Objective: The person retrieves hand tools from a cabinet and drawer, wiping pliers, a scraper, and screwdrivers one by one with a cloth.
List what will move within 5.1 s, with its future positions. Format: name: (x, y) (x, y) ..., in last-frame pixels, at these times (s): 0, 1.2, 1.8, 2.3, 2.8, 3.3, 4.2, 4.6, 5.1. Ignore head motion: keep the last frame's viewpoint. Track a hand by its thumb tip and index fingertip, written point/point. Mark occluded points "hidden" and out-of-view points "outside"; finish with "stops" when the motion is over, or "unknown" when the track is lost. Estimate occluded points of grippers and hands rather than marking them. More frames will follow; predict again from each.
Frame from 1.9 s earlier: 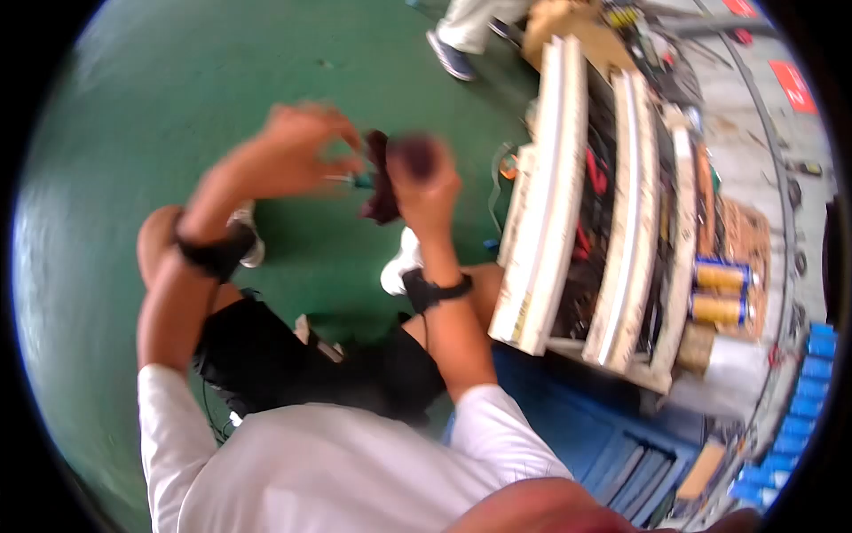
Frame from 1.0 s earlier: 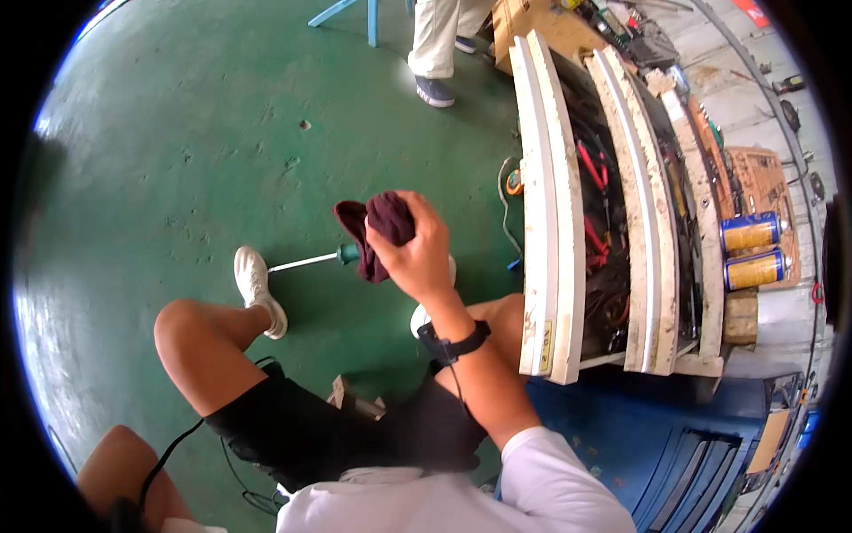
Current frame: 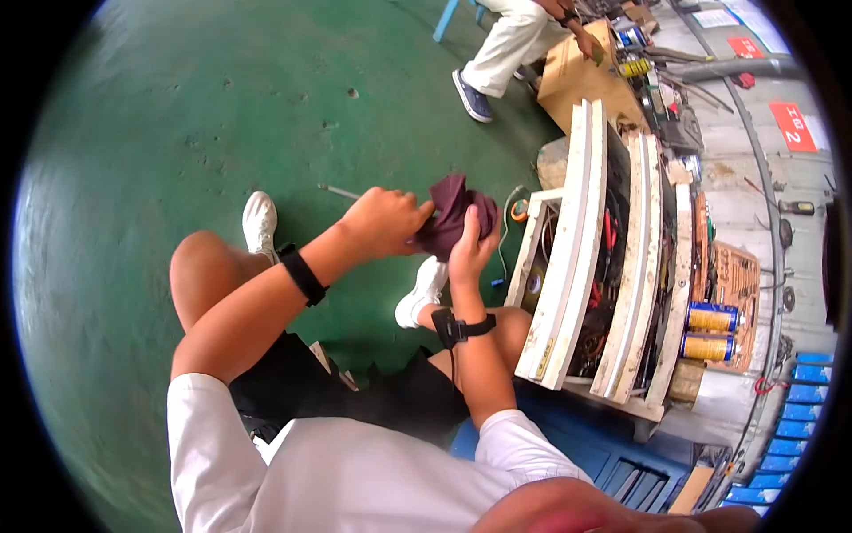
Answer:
maroon cloth: (454, 216) (404, 233) (384, 222) (384, 242) (364, 250) (407, 232) (408, 222) (400, 241) (474, 204)
green and black screwdriver: (406, 213) (375, 203) hidden hidden hidden hidden hidden (386, 217) (396, 147)
left hand: (419, 248)/(412, 216) (357, 195)/(357, 182) (348, 209)/(345, 208) (352, 230)/(347, 230) (350, 233)/(347, 229) (367, 226)/(357, 225) (377, 205)/(368, 201) (368, 218)/(358, 215) (382, 159)/(361, 171)
right hand: (473, 207)/(475, 198) (395, 231)/(397, 219) (362, 235)/(384, 191) (367, 253)/(388, 231) (353, 263)/(366, 236) (389, 242)/(402, 229) (413, 223)/(432, 203) (404, 240)/(409, 217) (488, 196)/(505, 189)

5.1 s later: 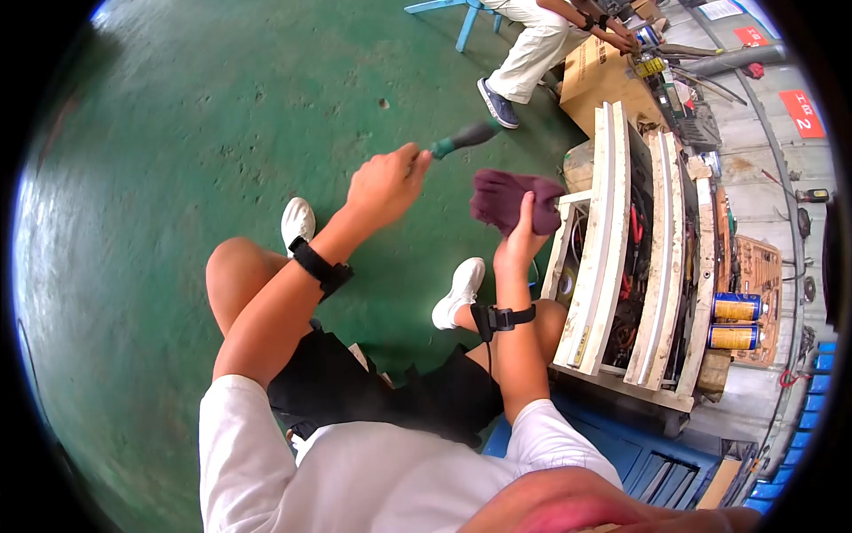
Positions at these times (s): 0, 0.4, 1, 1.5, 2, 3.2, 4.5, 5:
maroon cloth: (511, 201) (483, 206) (500, 202) (484, 203) (494, 195) (493, 202) (566, 414) (648, 415)
green and black screwdriver: (441, 149) (486, 196) (486, 195) (475, 174) (488, 198) (464, 180) (570, 357) (691, 375)
left hand: (428, 160)/(408, 171) (477, 200)/(458, 209) (474, 201)/(461, 203) (459, 186)/(462, 177) (477, 201)/(473, 190) (450, 191)/(440, 182) (539, 335)/(542, 334) (591, 282)/(612, 282)
right hand: (525, 193)/(539, 187) (497, 223)/(486, 186) (512, 207)/(515, 183) (507, 223)/(486, 172) (494, 208)/(492, 183) (505, 187)/(516, 180) (566, 423)/(607, 381) (652, 418)/(693, 399)

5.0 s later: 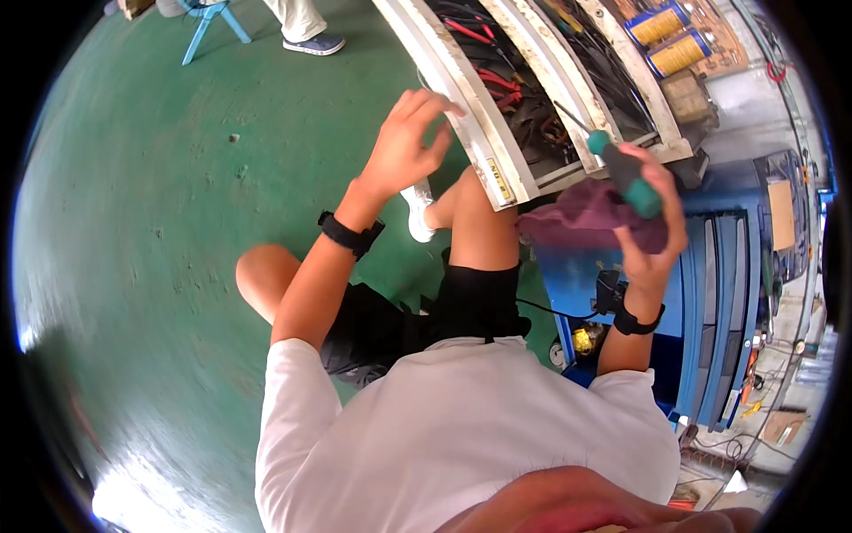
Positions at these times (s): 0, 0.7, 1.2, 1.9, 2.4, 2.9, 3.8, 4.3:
maroon cloth: (594, 219) (640, 189) (621, 153) (530, 140) (384, 65) (333, 96) (306, 109) (294, 141)
green and black screwdriver: (602, 144) (680, 110) (620, 94) (614, 98) (614, 98) hidden hidden hidden
yellow and black screwdriver: (559, 11) (559, 11) (559, 11) (559, 11) (559, 11) outside outside (256, 289)
left hand: (441, 128)/(459, 111) (466, 140)/(514, 126) (467, 140)/(513, 126) (543, 200)/(568, 110) (413, 58)/(382, 14) (343, 84)/(335, 69) (307, 91)/(319, 80) (229, 118)/(275, 88)
right hand: (608, 216)/(641, 167) (685, 161)/(703, 123) (629, 116)/(613, 85) (539, 163)/(568, 115) (599, 30)/(591, 18) (565, 11)/outside outside (371, 313)/(370, 343)

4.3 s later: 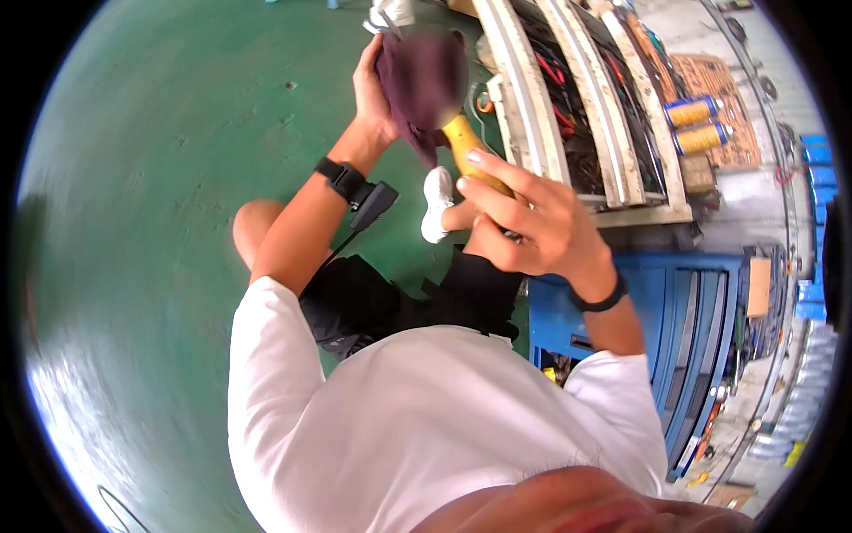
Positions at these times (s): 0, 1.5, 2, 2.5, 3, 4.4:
maroon cloth: (421, 83) (288, 87) (260, 97) (341, 100) (335, 99) (345, 102)
yellow and black screwdriver: (453, 123) (337, 104) (356, 121) (372, 97) (370, 91) (392, 98)
left hand: (380, 37)/(427, 36) (285, 54)/(287, 54) (250, 62)/(257, 60) (359, 80)/(352, 79) (350, 74)/(342, 71) (369, 100)/(360, 71)
right hand: (480, 211)/(487, 222) (344, 144)/(358, 147) (358, 146)/(372, 150) (366, 135)/(375, 116) (371, 134)/(372, 114) (409, 87)/(367, 94)

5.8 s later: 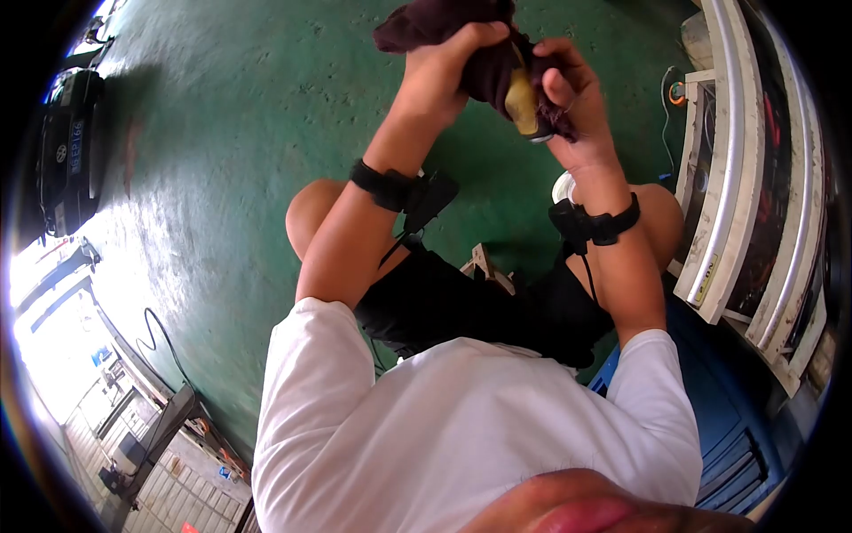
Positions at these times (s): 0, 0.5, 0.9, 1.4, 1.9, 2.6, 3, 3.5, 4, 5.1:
maroon cloth: (469, 48) (486, 47) (520, 49) (458, 98) (495, 103) (456, 105) (485, 107) (482, 89) (503, 87) (508, 89)
yellow and black screwdriver: (516, 80) (533, 106) (547, 43) (470, 80) (430, 71) (423, 63) (444, 79) (455, 58) (456, 79) (451, 80)
left hand: (484, 21)/outside (542, 54)/outside (516, 72)/outside outside outside/(305, 8) outside/(333, 2) outside/(364, 13) outside/(352, 10) outside/(334, 12) outside/(338, 14)
right hand: (546, 77)/(532, 45) (501, 113)/(504, 55) (504, 93)/(515, 55) (470, 128)/(488, 79) (471, 124)/(501, 91) (462, 140)/(462, 91) (459, 144)/(468, 72) (493, 105)/(494, 59) (536, 55)/(489, 61) (496, 95)/(465, 88)

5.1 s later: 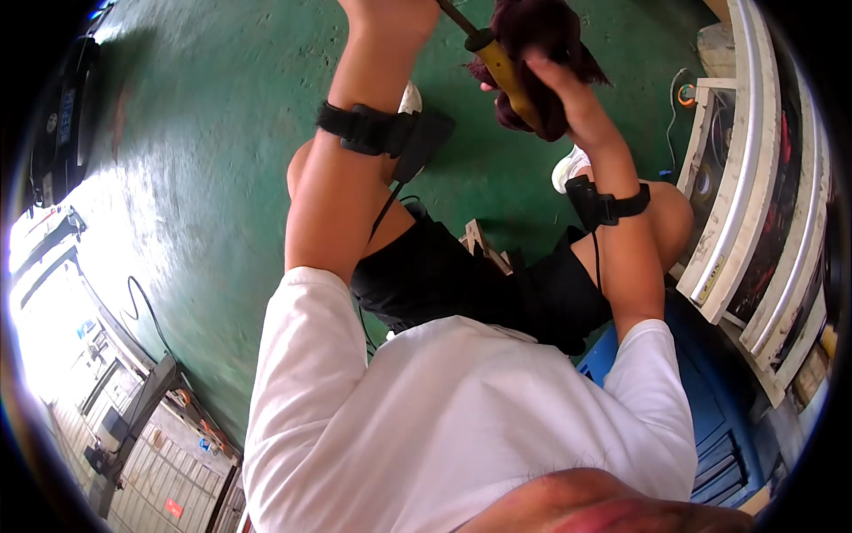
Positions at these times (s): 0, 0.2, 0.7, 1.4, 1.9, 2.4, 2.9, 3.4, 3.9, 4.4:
maroon cloth: (539, 60) (532, 62) (504, 63) (531, 91) (510, 87) (549, 63) (546, 79) (526, 75) (541, 57) (524, 73)
yellow and black screwdriver: (481, 41) (475, 47) (464, 27) (486, 32) (476, 38) (471, 25) (482, 29) (451, 24) (477, 13) (501, 24)
right hand: (527, 63)/(491, 54) (493, 90)/(503, 65) (499, 84)/(515, 48) (543, 56)/(503, 45) (560, 42)/(508, 45) (504, 105)/(525, 51) (550, 61)/(558, 15) (538, 72)/(528, 42) (545, 81)/(563, 35) (494, 92)/(526, 19)

